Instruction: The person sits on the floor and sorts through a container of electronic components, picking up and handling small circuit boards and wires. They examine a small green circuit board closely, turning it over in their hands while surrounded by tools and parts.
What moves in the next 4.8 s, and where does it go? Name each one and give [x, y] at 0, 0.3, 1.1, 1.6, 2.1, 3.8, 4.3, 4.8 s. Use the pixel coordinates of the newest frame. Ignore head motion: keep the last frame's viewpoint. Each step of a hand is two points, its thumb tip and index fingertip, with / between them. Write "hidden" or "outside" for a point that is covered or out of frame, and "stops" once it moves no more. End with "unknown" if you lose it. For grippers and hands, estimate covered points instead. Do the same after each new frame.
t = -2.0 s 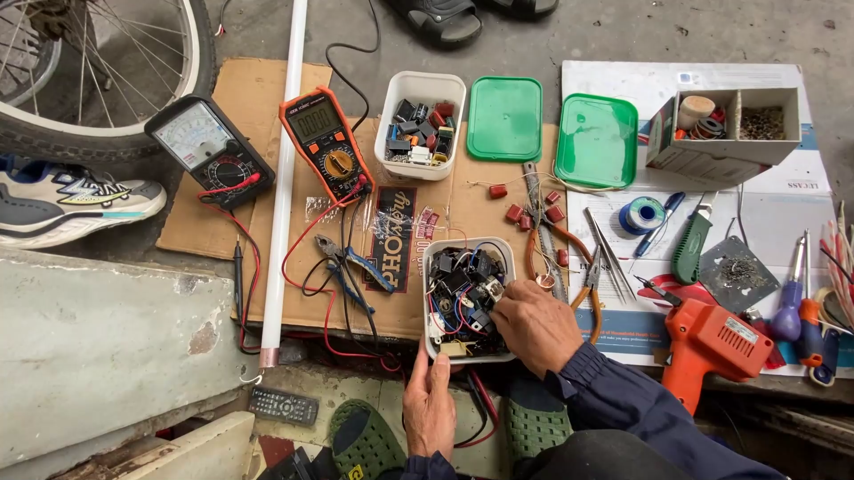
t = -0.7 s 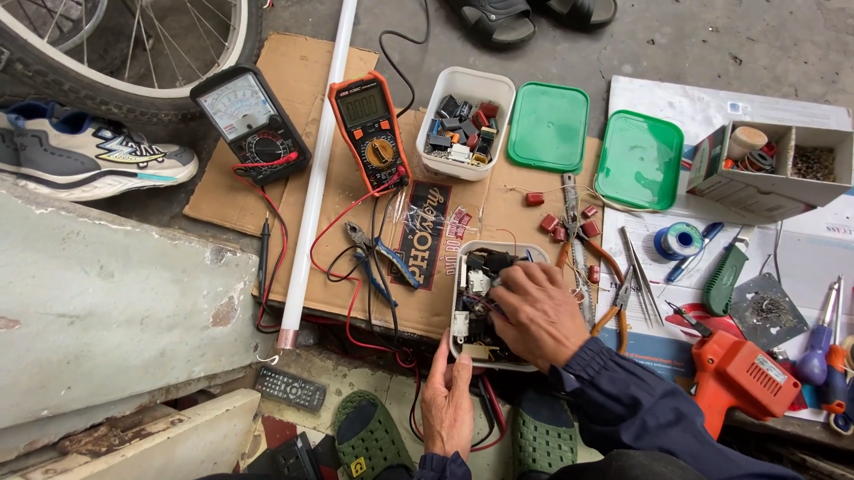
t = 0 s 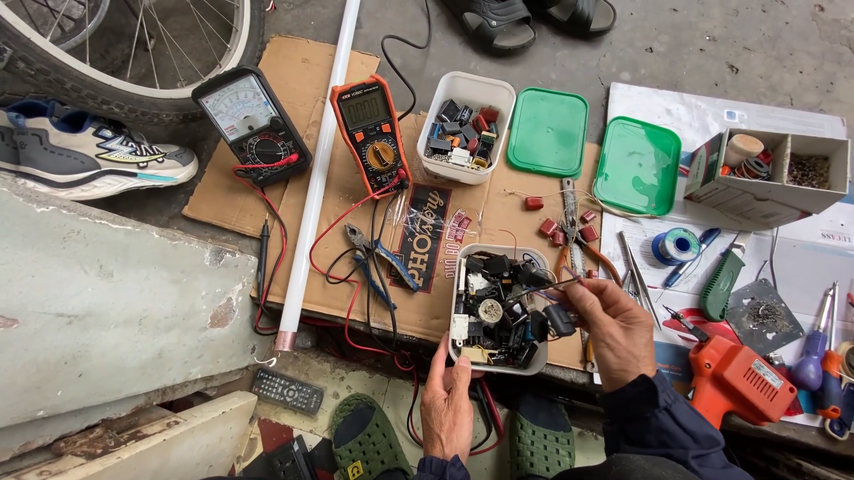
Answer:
black component bundle with looping wires: [558, 315] [599, 299] [574, 290] hidden hidden hidden hidden hidden
left hand: [464, 357]/[446, 334] [466, 356]/[445, 334] [478, 316]/[466, 292] [510, 281]/[490, 288] [499, 279]/[492, 272] unknown
right hand: [571, 289]/[567, 289] [626, 278]/[623, 277] [572, 287]/[582, 256] [531, 284]/[540, 263] [552, 280]/[554, 260] [549, 266]/[546, 258] [500, 270]/[499, 243] [503, 286]/[501, 262]

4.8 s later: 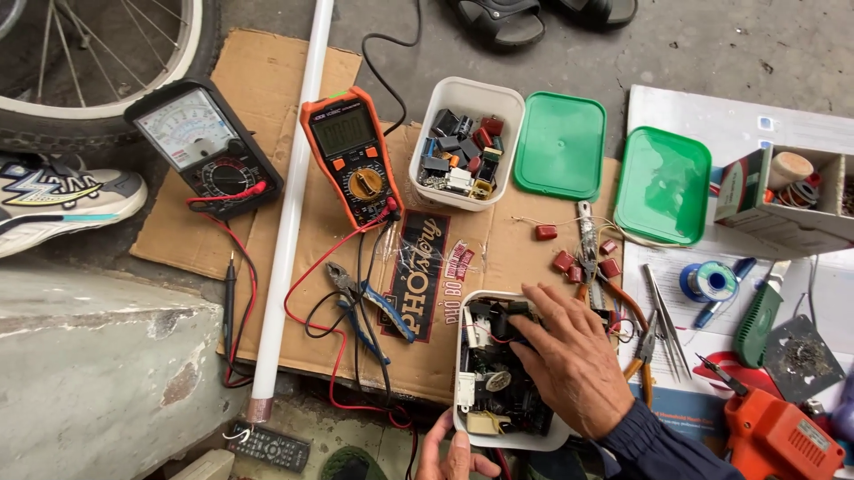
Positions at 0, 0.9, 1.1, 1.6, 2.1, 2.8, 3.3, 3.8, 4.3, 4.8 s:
white tub of mostly black electronic parts: hidden [509, 366] [507, 366] [509, 366] [510, 366] [510, 366] [511, 366] [512, 365] [505, 377] [517, 388]
small green circuit board with round metal disc: hidden hidden hidden hidden hidden hidden hidden hidden [504, 376] [531, 426]
right hand: [515, 348]/[512, 317] [475, 337]/[475, 305] [483, 347]/[479, 330] [483, 369]/[469, 338] [492, 367]/[504, 340] [516, 357]/[505, 336] [539, 401]/[512, 381] [482, 362]/[501, 374] [508, 396]/[501, 369] [540, 450]/[548, 411]

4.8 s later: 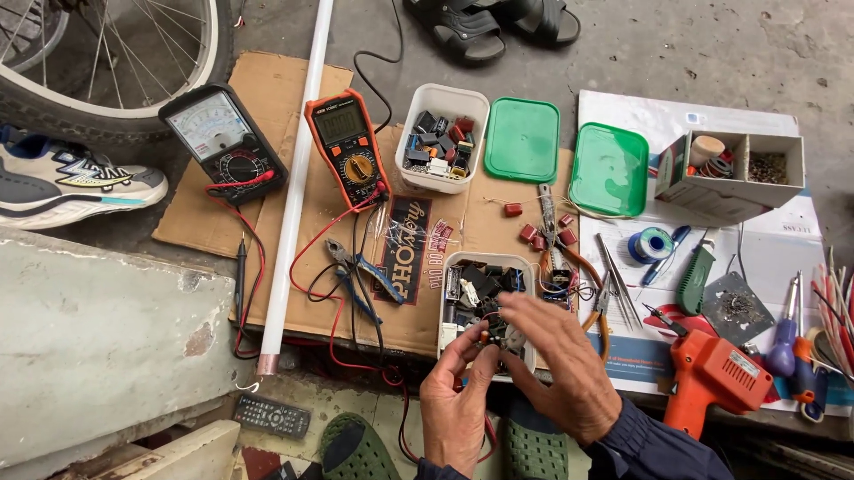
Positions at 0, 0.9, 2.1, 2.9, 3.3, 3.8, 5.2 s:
small green circuit board with round metal disc: [496, 336] [495, 343] [499, 341] [501, 343] [494, 347] [493, 348] [452, 329]
left hand: [493, 349]/[487, 325] [489, 364]/[478, 331] [489, 364]/[482, 337] [490, 364]/[483, 344] [476, 359]/[473, 342] [475, 361]/[472, 336] [441, 367]/[435, 358]
right hand: [503, 354]/[504, 309] [525, 345]/[515, 315] [534, 335]/[516, 319] [532, 344]/[517, 327] [529, 348]/[511, 338] [530, 350]/[513, 340] [457, 335]/[454, 317]

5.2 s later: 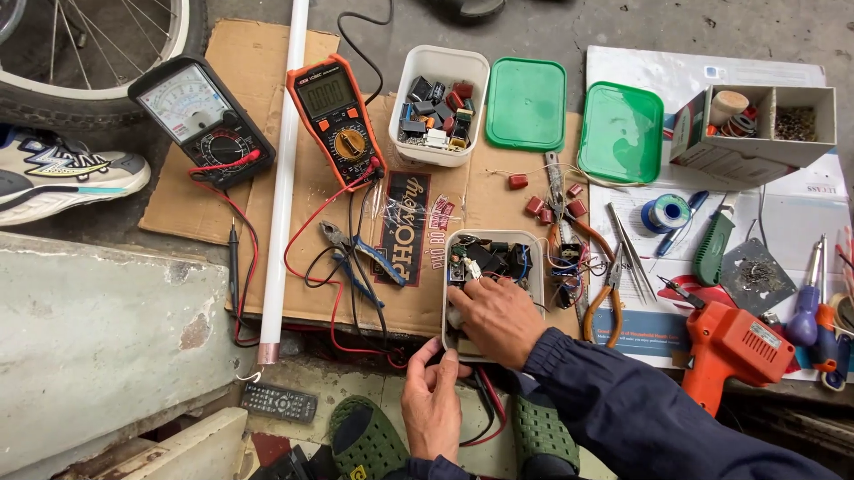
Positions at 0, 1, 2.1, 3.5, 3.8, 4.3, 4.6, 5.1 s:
cream plastic component: hidden [476, 267] [462, 278] stops
small dark module with red and white wires: hidden hidden hidden hidden hidden [490, 318] [525, 332] [539, 346]
left hand: [448, 352]/[441, 342] [447, 351]/[442, 339] [491, 332]/[495, 315] [455, 327]/[484, 321] [457, 323]/[462, 335] [493, 335]/[484, 340] [519, 341]/[520, 343] [518, 374]/[532, 355]
right hand: [464, 316]/[460, 298] [484, 285]/[492, 270] [542, 328]/[549, 299] [543, 325]/[544, 294] [543, 326]/[543, 295] [543, 327]/[544, 294] [562, 322]/[544, 326] [564, 354]/[542, 338]

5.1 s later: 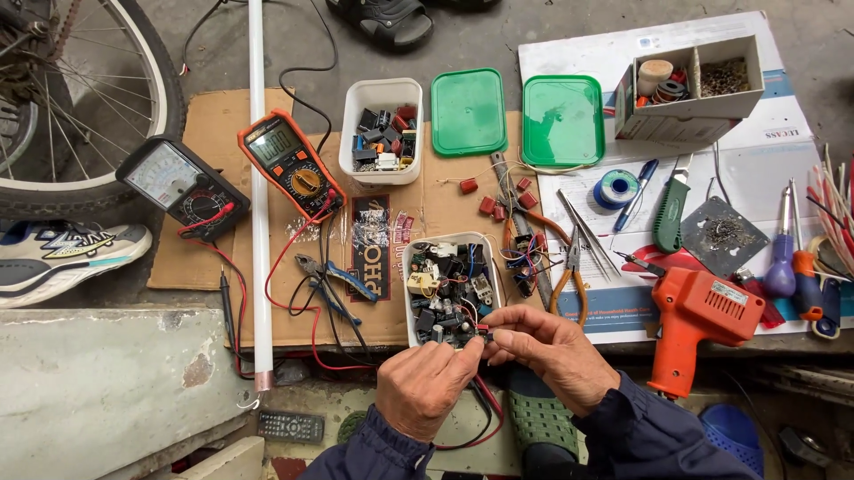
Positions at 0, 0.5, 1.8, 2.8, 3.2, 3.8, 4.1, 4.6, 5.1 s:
left hand: [474, 363]/[478, 343] [471, 346]/[463, 327] [480, 328]/[470, 321] [446, 314]/[455, 264] [439, 327]/[461, 295] [477, 286]/[467, 250] [483, 293]/[474, 266] [472, 312]/[457, 290] [456, 291]/[462, 268]
right hand: [500, 337]/[484, 325] [492, 334]/[480, 321] [499, 325]/[510, 338] stops

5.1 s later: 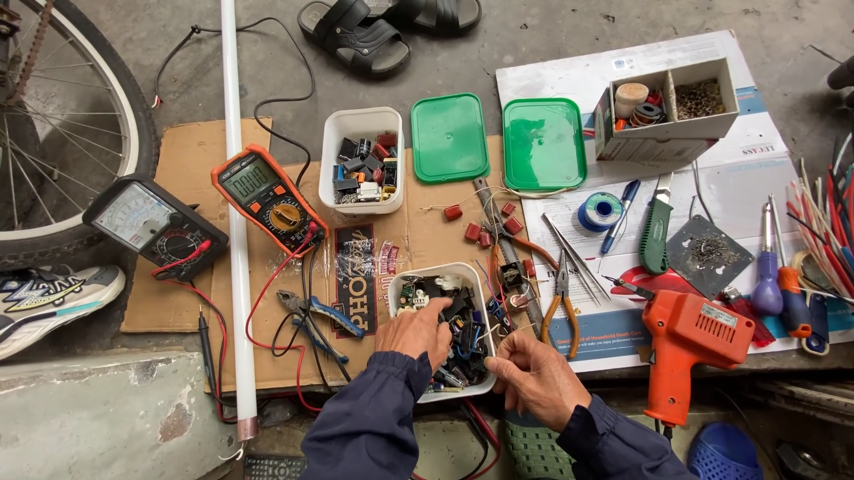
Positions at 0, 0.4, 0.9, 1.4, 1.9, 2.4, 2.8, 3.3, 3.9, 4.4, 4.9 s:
small tan circuit board with button: hidden hidden hidden hidden hidden hidden hidden [452, 314] [444, 353] outside outside
left hand: [443, 323]/[448, 298] [452, 322]/[460, 300] [453, 318]/[455, 304] [440, 314]/[445, 299] [440, 316]/[443, 323] [448, 304]/[456, 312] [447, 299]/[452, 312] [451, 302]/[441, 310] [437, 380]/[439, 371] outside outside/[384, 474]
right hand: [490, 361]/[498, 370] [491, 361]/[499, 370] [492, 359]/[500, 349] [479, 378]/[479, 340] [473, 386]/[480, 357] [478, 376]/[478, 356] [478, 377]/[478, 357] [479, 377]/[477, 348] [785, 363]/[729, 335] outside/[425, 474] outside/[414, 456]

